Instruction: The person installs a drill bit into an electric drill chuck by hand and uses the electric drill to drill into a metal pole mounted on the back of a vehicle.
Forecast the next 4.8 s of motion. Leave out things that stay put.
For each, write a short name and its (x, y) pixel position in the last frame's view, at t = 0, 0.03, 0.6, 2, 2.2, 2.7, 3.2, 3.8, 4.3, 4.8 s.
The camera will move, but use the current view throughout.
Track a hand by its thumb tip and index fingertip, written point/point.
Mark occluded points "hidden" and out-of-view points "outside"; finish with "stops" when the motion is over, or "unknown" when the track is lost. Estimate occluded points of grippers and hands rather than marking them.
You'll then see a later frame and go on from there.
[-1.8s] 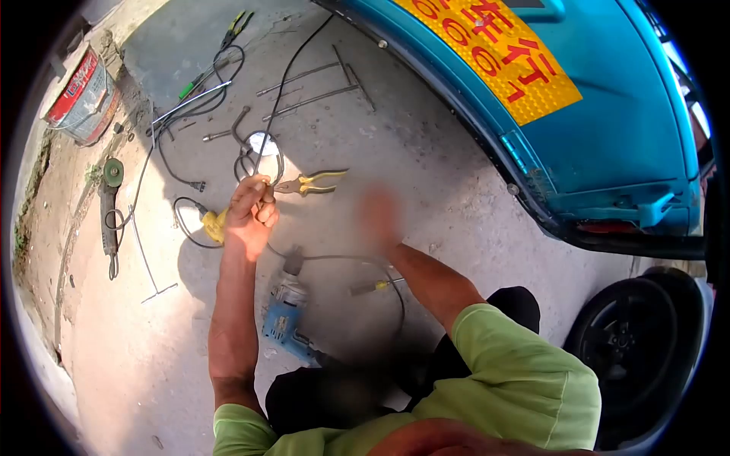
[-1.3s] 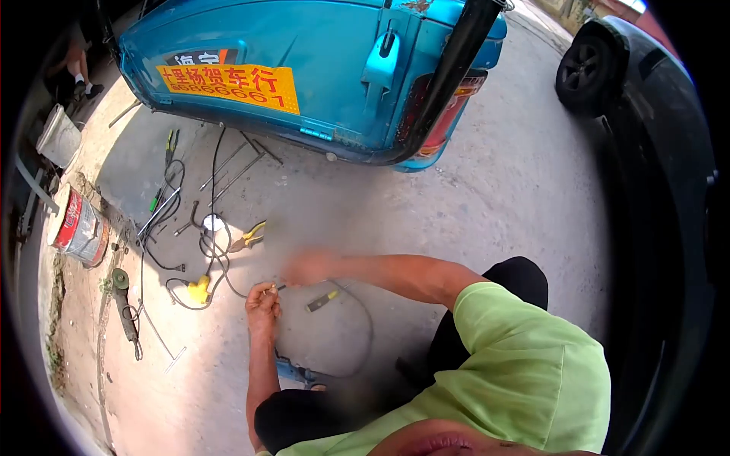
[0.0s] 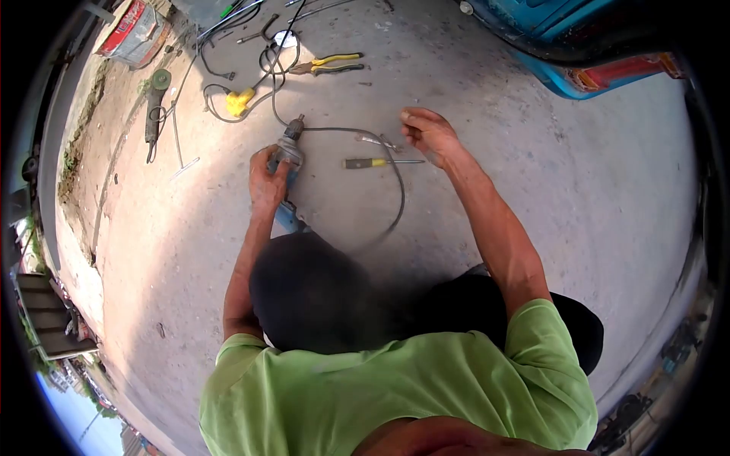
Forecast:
blue electric drill: (285, 169) (283, 171) (275, 167) (377, 411) (455, 388) (512, 346) (542, 309) (589, 285) (637, 282) (694, 314)
left hand: (287, 160)/(274, 148) (275, 168)/(262, 160) (264, 197)/(276, 197) outside/(426, 444) outside/(473, 420) outside/(493, 393) outside/(520, 379) (549, 438)/(547, 358) (574, 440)/(568, 351) outside/(608, 395)
right hand: (403, 116)/(400, 114) (401, 115)/(397, 113) (371, 95)/(367, 97) unknown

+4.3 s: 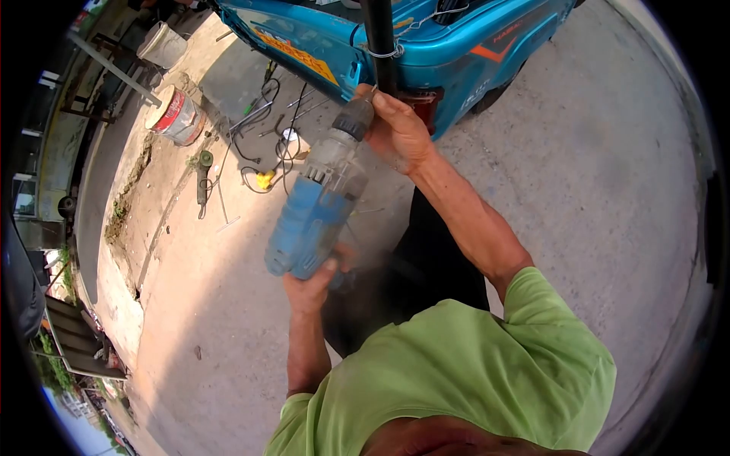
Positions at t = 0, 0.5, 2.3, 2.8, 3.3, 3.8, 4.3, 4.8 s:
blue electric drill: (318, 204) (313, 201) hidden (300, 188) (298, 187) (299, 184) (301, 183) (307, 184)

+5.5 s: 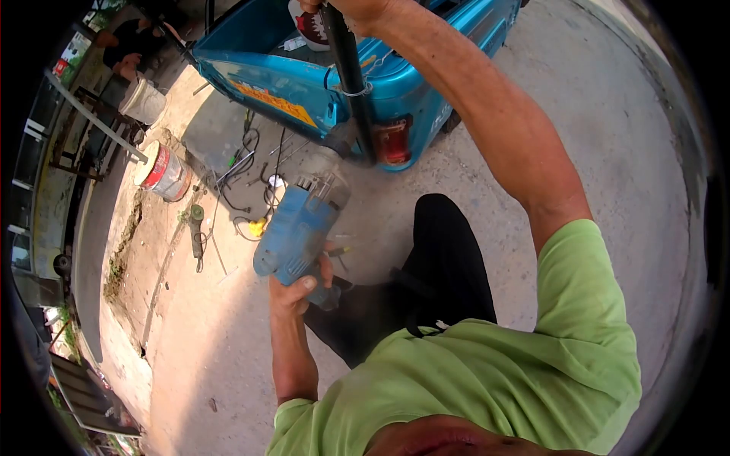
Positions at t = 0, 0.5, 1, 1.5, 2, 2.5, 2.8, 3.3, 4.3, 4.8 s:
blue electric drill: (302, 219) (309, 217) (309, 217) (306, 219) (301, 216) (290, 236) (257, 266) (283, 315) hidden hidden
left hand: (314, 278)/(314, 231) (306, 284)/(319, 236) (309, 281)/(318, 239) (303, 268)/(312, 241) (288, 264)/(314, 245) (273, 285)/(303, 258) (257, 304)/(267, 284) (279, 323)/(283, 313) (201, 248)/(130, 245) (357, 133)/(341, 121)
right hand: outside outside outside outside outside outside outside outside outside/(304, 7) outside/(305, 15)

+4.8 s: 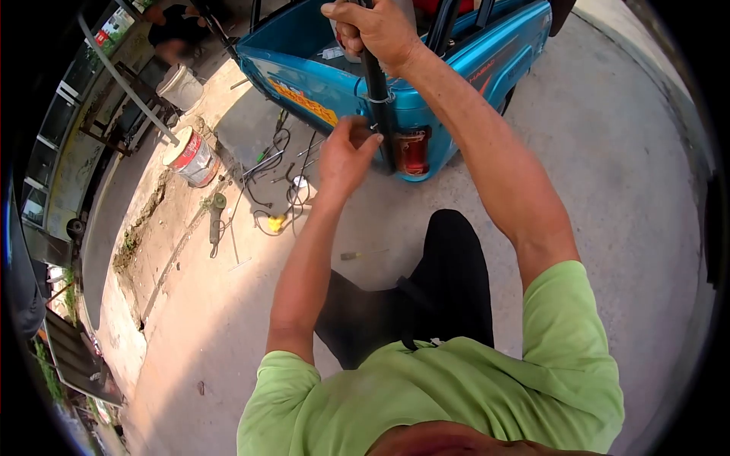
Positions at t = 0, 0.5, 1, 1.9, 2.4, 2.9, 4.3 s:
short metal bit: (374, 127) hidden hidden hidden (357, 102) hidden hidden
left hand: (377, 137)/(365, 125) (377, 129)/(367, 128) (375, 126)/(368, 126) (378, 131)/(373, 132) (350, 117)/(354, 112) (377, 262)/(377, 262) (113, 323)/(60, 216)
right hand: (327, 9)/(341, 28) (327, 8)/(343, 27) (325, 15)/(340, 30) (326, 7)/(337, 20) (327, 7)/(338, 21) (327, 10)/(342, 26) (329, 9)/(328, 14)

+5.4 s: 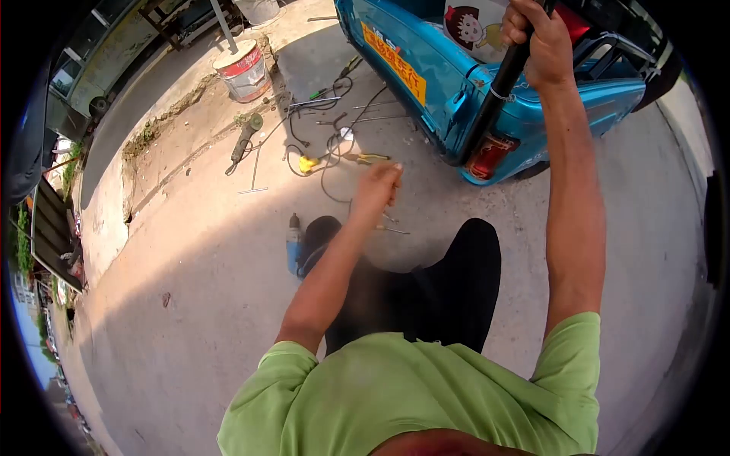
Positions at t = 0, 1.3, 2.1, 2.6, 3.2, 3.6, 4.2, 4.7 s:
blue electric drill: (294, 247) (294, 247) (294, 247) (294, 247) (294, 247) (296, 247) (259, 154) (399, 128)
long metal bit: (389, 218) (389, 212) (414, 75) (445, 50) (478, 27) (497, 15) (463, 3) (506, 5)
left hand: (399, 169)/(397, 171) (385, 219)/(388, 212) (399, 112)/(403, 107) (495, 8)/(493, 5) (282, 269)/(287, 278) (292, 260)/(304, 258) (263, 201)/(273, 180) (374, 187)/(393, 158)
right hand: (523, 3)/(516, 10) outside/(523, 6) outside outside outside/(507, 3) (522, 4)/(507, 6) (508, 1)/(502, 3) (505, 5)/(498, 6)

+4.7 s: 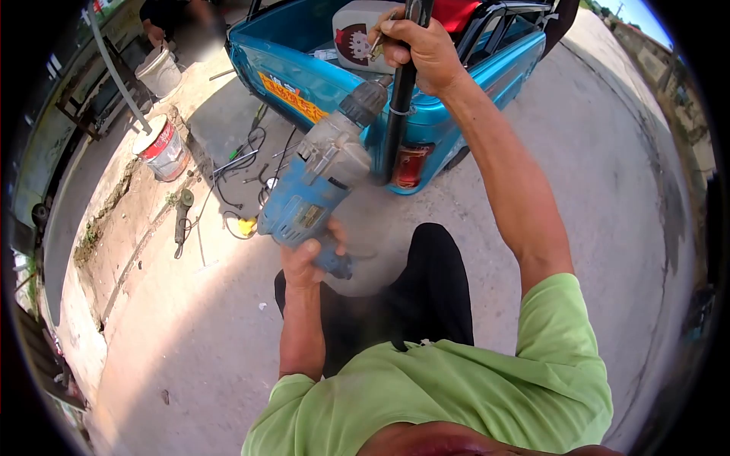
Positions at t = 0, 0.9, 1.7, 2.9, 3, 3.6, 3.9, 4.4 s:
blue electric drill: (317, 177) (310, 165) (322, 179) (318, 264) (318, 263) (314, 257) (311, 254) (307, 253)
long metal bit: (375, 46) (378, 39) (383, 48) (384, 148) (383, 148) stops
left hand: (311, 242)/(320, 208) (316, 232)/(319, 196) (337, 239)/(327, 204) (328, 317)/(313, 286) (329, 316)/(315, 286) (324, 309)/(310, 279) (319, 306)/(306, 276) (316, 305)/(305, 275)
right hand: (383, 25)/(377, 29) (382, 20)/(376, 22) (375, 55)/(398, 42) (376, 161)/(368, 160) (375, 162)/(367, 160) (373, 159)/(366, 157) (373, 155)/(365, 156) (434, 10)/(427, 14)

